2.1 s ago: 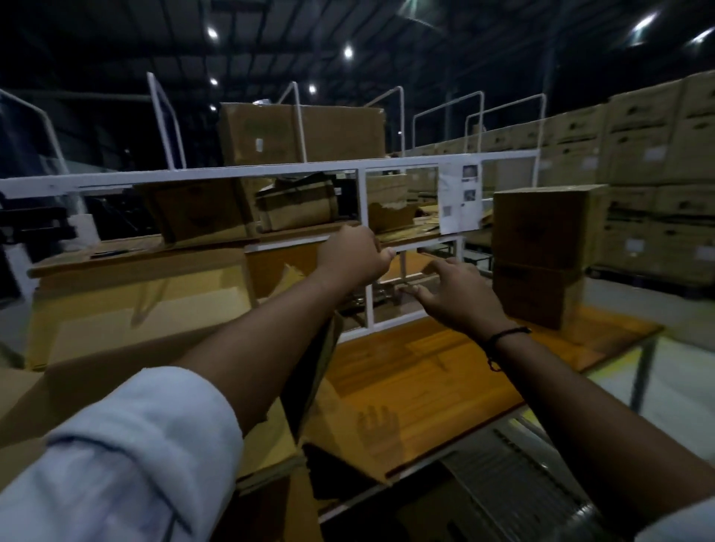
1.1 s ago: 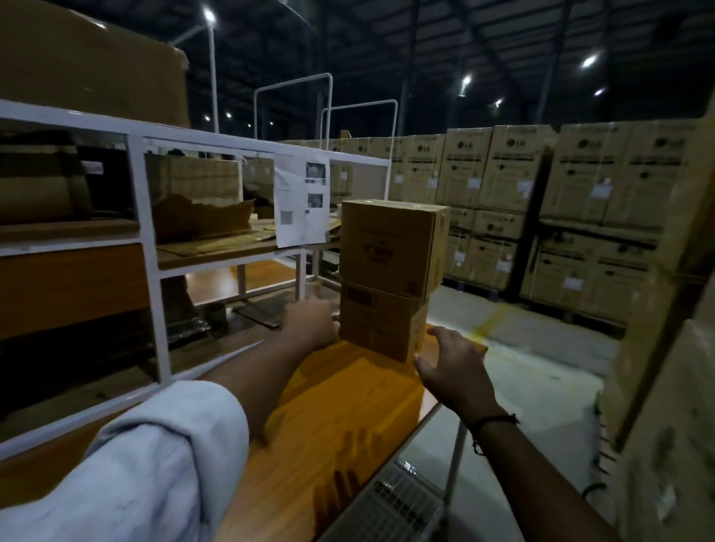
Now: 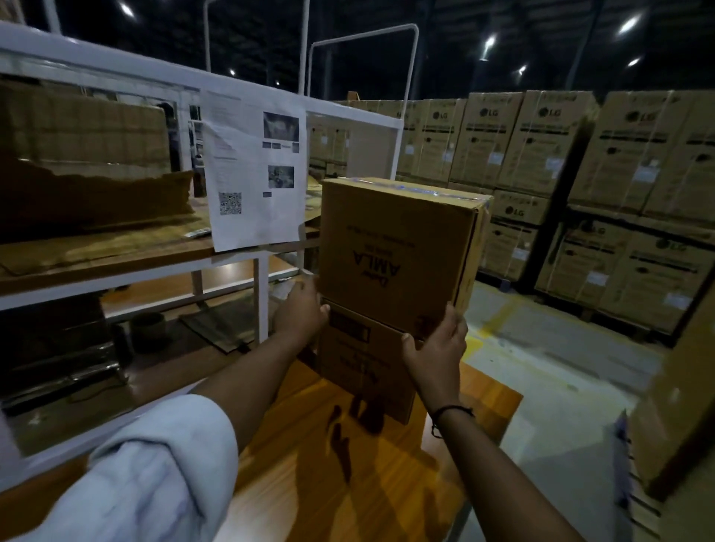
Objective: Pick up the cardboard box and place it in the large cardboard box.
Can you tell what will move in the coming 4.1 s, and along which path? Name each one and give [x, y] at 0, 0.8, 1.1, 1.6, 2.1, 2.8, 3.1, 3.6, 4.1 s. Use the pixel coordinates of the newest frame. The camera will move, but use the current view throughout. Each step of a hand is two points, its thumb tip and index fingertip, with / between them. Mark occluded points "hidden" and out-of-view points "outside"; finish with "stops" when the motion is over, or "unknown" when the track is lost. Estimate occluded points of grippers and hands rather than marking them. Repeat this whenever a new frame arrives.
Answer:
Dabur Amla cardboard box: [400, 257] [403, 251] [375, 254] [282, 310] [144, 399] outside outside [74, 529] [69, 537]
left hand: [328, 304]/[318, 276] [339, 283]/[312, 264] [311, 299]/[266, 283] [215, 413]/[137, 411] outside outside outside outside [53, 457]/[50, 431]
right hand: [406, 335]/[449, 305] [434, 311]/[463, 289] [412, 321]/[435, 293] [344, 368]/[363, 327] [267, 434]/[282, 381] [226, 461]/[263, 392] [223, 412]/[236, 399] [146, 432]/[169, 372] [144, 423]/[145, 381]

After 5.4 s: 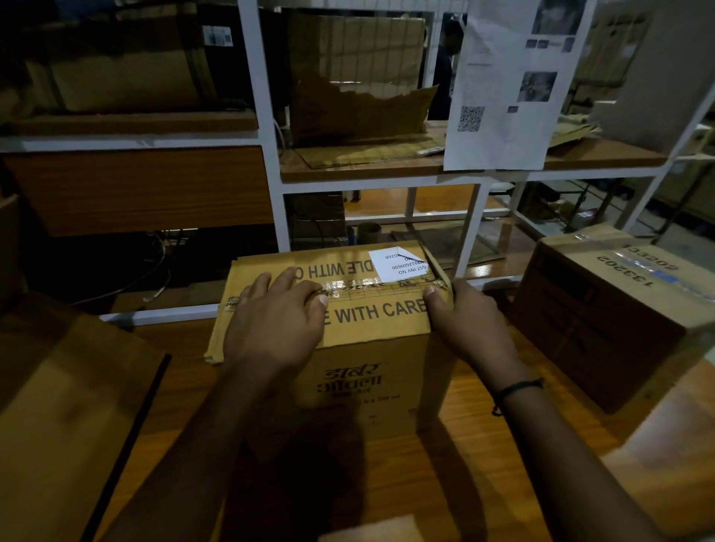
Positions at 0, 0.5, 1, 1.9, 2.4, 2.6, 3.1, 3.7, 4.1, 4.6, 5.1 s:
Dabur Amla cardboard box: [341, 341] [337, 334] [341, 329] [319, 333] [322, 337] [325, 342] [336, 364] [333, 356] [333, 358] [345, 357] [343, 360]
left hand: [322, 292]/[318, 279] [326, 264]/[306, 246] [346, 354]/[340, 299] [272, 313]/[230, 267] [266, 320]/[251, 308] [276, 330]/[257, 303] [313, 319]/[311, 285] [296, 274]/[303, 253] [282, 269]/[293, 250] [278, 269]/[287, 250] [274, 266]/[282, 253]
right hand: [427, 284]/[440, 291] [419, 239]/[435, 227] [367, 346]/[356, 296] [346, 348]/[345, 314] [344, 347]/[337, 317] [347, 355]/[337, 327] [349, 339]/[351, 339] [338, 264]/[332, 253] [343, 262]/[334, 245] [381, 263]/[380, 248] [392, 262]/[385, 250]

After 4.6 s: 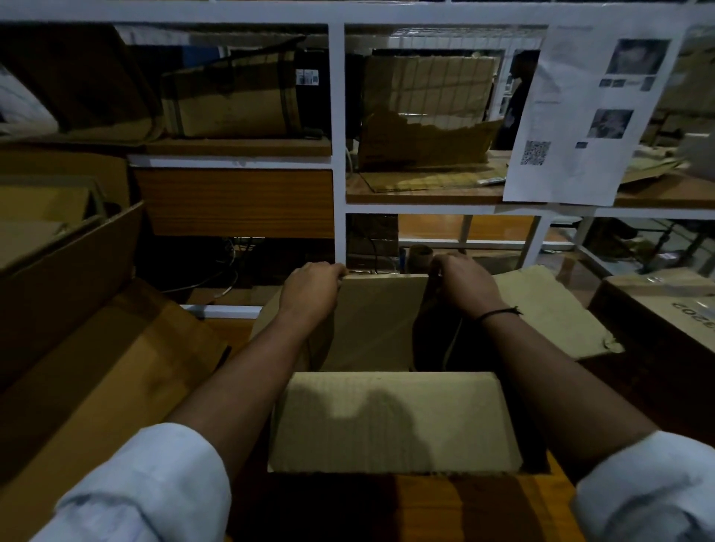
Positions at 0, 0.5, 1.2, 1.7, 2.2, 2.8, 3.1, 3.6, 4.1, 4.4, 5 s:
Dabur Amla cardboard box: [389, 371] [386, 373] [386, 369] [389, 367] [400, 365] [397, 344] [397, 342] [393, 350] [393, 349] [394, 349] [384, 359]
left hand: [335, 281]/[345, 264] [332, 278]/[340, 267] [331, 280]/[341, 269] [332, 278]/[339, 268] [331, 336]/[325, 328] [312, 304]/[318, 297] [250, 365]/[253, 354] [318, 361]/[304, 328] [323, 388]/[317, 342] [335, 394]/[322, 339] [339, 397]/[326, 325]
right hand: [432, 285]/[432, 271] [442, 286]/[436, 274] [441, 287]/[435, 275] [445, 286]/[436, 279] [458, 326]/[459, 315] [467, 299]/[463, 312] [541, 346]/[529, 335] [478, 317]/[484, 290] [450, 380]/[474, 326] [441, 403]/[464, 347] [419, 402]/[441, 328]

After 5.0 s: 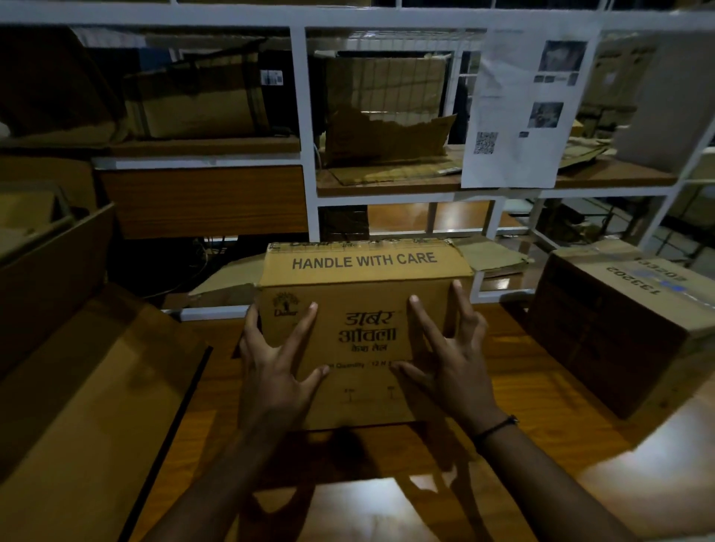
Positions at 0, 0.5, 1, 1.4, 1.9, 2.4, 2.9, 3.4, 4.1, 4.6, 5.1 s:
Dabur Amla cardboard box: [364, 333] [326, 337] [320, 270] [302, 174] [119, 21] outside outside outside outside outside outside
left hand: [326, 374]/[308, 305] [291, 362]/[270, 283] [277, 309]/[243, 208] [235, 215]/[184, 60] [7, 50]/outside unknown
right hand: [399, 370]/[413, 300] [360, 365]/[381, 287] [361, 310]/[386, 217] [341, 222]/[376, 102] [183, 70]/outside outside outside outside outside outside outside

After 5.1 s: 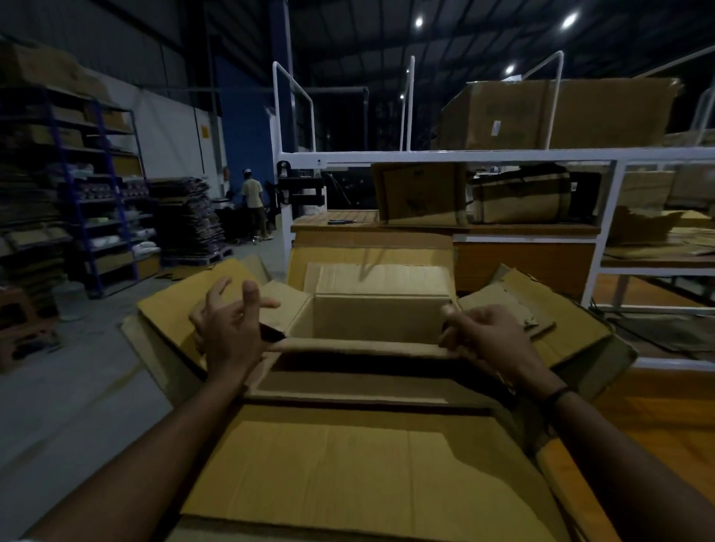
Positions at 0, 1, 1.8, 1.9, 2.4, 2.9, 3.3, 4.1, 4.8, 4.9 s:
Dabur Amla cardboard box: [371, 326] [376, 336] [383, 330] [377, 331] [380, 352] [378, 347] [384, 344] [381, 340] [375, 339] [374, 338]
left hand: [254, 280]/[272, 303] [357, 361]/[302, 349] [366, 292]/[355, 282] [368, 301]/[359, 286] [370, 326]/[362, 280] [369, 331]/[373, 285] [371, 331]/[372, 284] [358, 315]/[361, 288] [346, 325]/[312, 315] [346, 325]/[313, 318]
right hand: [446, 305]/[448, 340] [424, 341]/[449, 342] [386, 288]/[391, 264] [384, 309]/[389, 276] [382, 322]/[394, 275] [392, 321]/[397, 301] [426, 324]/[436, 309] [350, 332]/[352, 345] [355, 328]/[362, 344] [354, 328]/[362, 347]

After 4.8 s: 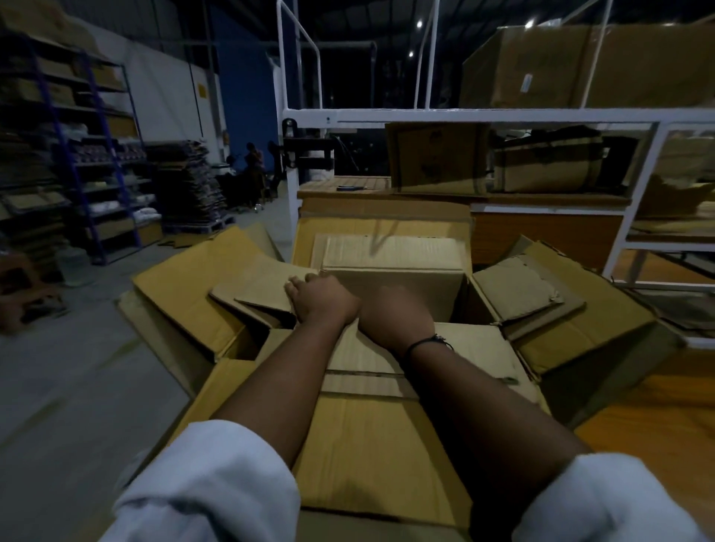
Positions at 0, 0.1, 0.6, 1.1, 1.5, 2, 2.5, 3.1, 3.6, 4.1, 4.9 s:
Dabur Amla cardboard box: [385, 313] [385, 312] [386, 310] [390, 301] [396, 293] [396, 293] hidden hidden hidden hidden hidden
left hand: [358, 299]/[322, 288] [357, 299]/[322, 290] [343, 293]/[325, 295] [377, 279]/[366, 280] [494, 240]/[480, 238] outside outside outside outside outside outside
right hand: [370, 303]/[377, 320] [368, 303]/[376, 323] [376, 318]/[388, 335] [417, 313]/[434, 311] [520, 264]/[529, 259] outside outside outside outside outside outside

